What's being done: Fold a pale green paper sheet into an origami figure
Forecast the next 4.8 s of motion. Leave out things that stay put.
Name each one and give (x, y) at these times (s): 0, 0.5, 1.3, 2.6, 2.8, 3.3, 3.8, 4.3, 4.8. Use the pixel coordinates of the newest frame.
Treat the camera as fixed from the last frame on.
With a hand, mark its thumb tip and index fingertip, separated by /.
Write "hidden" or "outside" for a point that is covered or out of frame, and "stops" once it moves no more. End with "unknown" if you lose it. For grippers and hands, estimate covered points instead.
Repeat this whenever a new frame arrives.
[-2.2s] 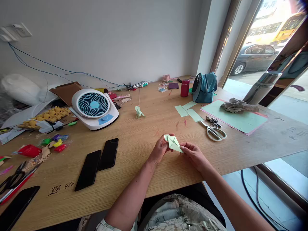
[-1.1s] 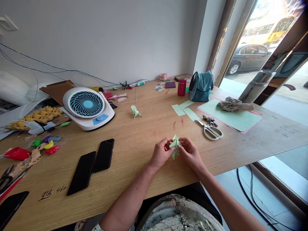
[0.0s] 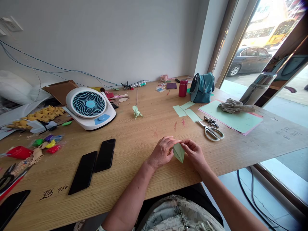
pale green folded origami paper: (179, 152) (181, 153) (175, 149) (173, 149) (172, 148) (169, 142) (168, 150) (170, 157) (171, 161)
left hand: (172, 150)/(182, 142) (177, 149)/(181, 145) (173, 144)/(174, 144) (175, 145)/(174, 148) (173, 146)/(172, 147) (172, 145)/(171, 143) (170, 141)/(171, 144) (173, 147)/(175, 151) (180, 156)/(178, 154)
right hand: (182, 144)/(181, 145) (183, 143)/(182, 145) (176, 150)/(177, 143) (177, 157)/(174, 146) (174, 160)/(174, 145) (169, 160)/(171, 144) (172, 160)/(169, 144) (181, 142)/(175, 139) (182, 147)/(177, 152)

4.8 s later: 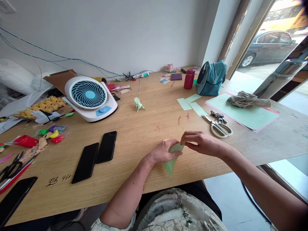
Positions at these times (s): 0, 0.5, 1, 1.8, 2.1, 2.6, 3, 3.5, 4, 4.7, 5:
pale green folded origami paper: (173, 157) (175, 152) (174, 146) (172, 149) (171, 151) (171, 152) (171, 152) (169, 149) (172, 150) (170, 153) (168, 154)
left hand: (183, 153)/(181, 150) (182, 153)/(182, 146) (178, 142)/(179, 137) (167, 134)/(171, 135) (165, 135)/(170, 138) (168, 136)/(170, 138) (167, 136)/(169, 139) (167, 135)/(170, 136) (170, 135)/(173, 135) (171, 135)/(176, 136) (175, 139)/(177, 141)
right hand: (185, 143)/(181, 148) (186, 143)/(183, 147) (180, 136)/(177, 133) (172, 145)/(172, 146) (171, 143)/(176, 150) (172, 139)/(172, 140) (173, 141)/(168, 137) (173, 147)/(166, 136) (176, 148)/(168, 137) (171, 149)/(169, 142) (172, 148)/(171, 147)

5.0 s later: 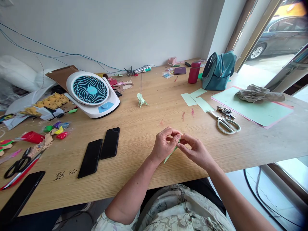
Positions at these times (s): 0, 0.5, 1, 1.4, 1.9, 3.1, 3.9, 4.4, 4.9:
pale green folded origami paper: (172, 151) (177, 149) (176, 144) (179, 145) (183, 146) (180, 154) (181, 153) (182, 151) (182, 145)
left hand: (180, 135)/(182, 138) (184, 141)/(188, 136) (183, 141)/(185, 140) (184, 144)/(188, 143) (184, 145)/(188, 146) (185, 144)/(187, 138) (184, 143)/(184, 143) (187, 142)/(185, 142) (182, 137)/(177, 136)
right hand: (177, 144)/(176, 144) (182, 142)/(178, 142) (186, 142)/(185, 138) (191, 142)/(189, 143) (193, 141)/(193, 144) (188, 137)/(190, 140) (191, 156)/(183, 151) (185, 145)/(184, 143) (188, 145)/(181, 138)

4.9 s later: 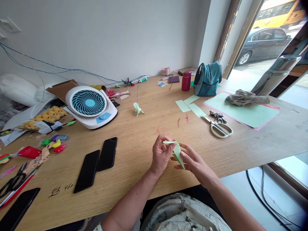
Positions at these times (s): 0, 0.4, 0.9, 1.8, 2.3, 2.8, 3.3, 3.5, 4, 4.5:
pale green folded origami paper: (177, 151) (179, 151) (180, 151) (178, 156) (182, 160) (180, 162) (178, 166) (178, 164) (177, 162) (177, 159)
left hand: (175, 144)/(171, 143) (179, 148)/(178, 147) (179, 145)/(176, 144) (181, 149)/(181, 147) (182, 155)/(187, 154) (178, 157)/(183, 156) (177, 160)/(183, 160) (174, 162)/(184, 162) (177, 167)/(183, 160) (176, 174)/(181, 170)
right hand: (181, 152)/(176, 145) (179, 153)/(177, 142) (186, 149)/(180, 140) (184, 150)/(181, 150) (189, 157)/(185, 156) (187, 155)/(185, 158) (186, 159)/(183, 161) (187, 162)/(181, 161) (190, 168)/(179, 164) (191, 170)/(178, 165)

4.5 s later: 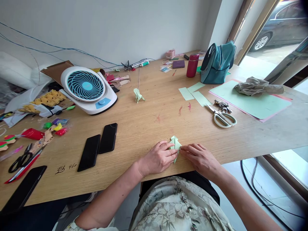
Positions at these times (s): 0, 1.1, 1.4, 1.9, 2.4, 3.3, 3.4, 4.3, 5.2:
pale green folded origami paper: (176, 146) (177, 150) (178, 150) (178, 140) (177, 140) (176, 138) stops
left hand: (173, 160)/(179, 156) (177, 143)/(179, 141) (178, 145)/(176, 142) (179, 136)/(177, 137) (177, 135)/(175, 137) (175, 133)/(172, 136) (175, 134)/(174, 136) (176, 135)/(176, 137) (175, 131)/(173, 134)
right hand: (189, 156)/(176, 152) (185, 154)/(177, 151) (186, 152)/(180, 149) (180, 137)/(181, 141) (179, 137)/(179, 140) (182, 135)/(182, 137) (182, 135)/(182, 139) (182, 135)/(182, 138) (184, 134)/(182, 136)

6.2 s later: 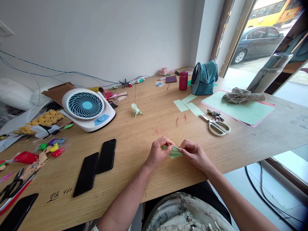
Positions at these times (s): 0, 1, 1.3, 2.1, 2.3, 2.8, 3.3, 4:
pale green folded origami paper: (175, 151) (170, 148) (170, 149) (175, 151) (177, 147) (177, 145) (179, 148) (173, 149)
left hand: (173, 145)/(174, 148) (170, 140)/(165, 137) (172, 141)/(166, 137) (177, 148)/(174, 143) (176, 147)/(174, 141) (173, 148)/(173, 137) (178, 151)/(182, 141) (172, 142)/(174, 145)
right hand: (178, 149)/(182, 155) (175, 156)/(182, 160) (175, 157)/(181, 162) (175, 154)/(179, 158) (177, 151)/(179, 154) (179, 147)/(180, 136) (179, 147)/(183, 130) (178, 146)/(174, 139)

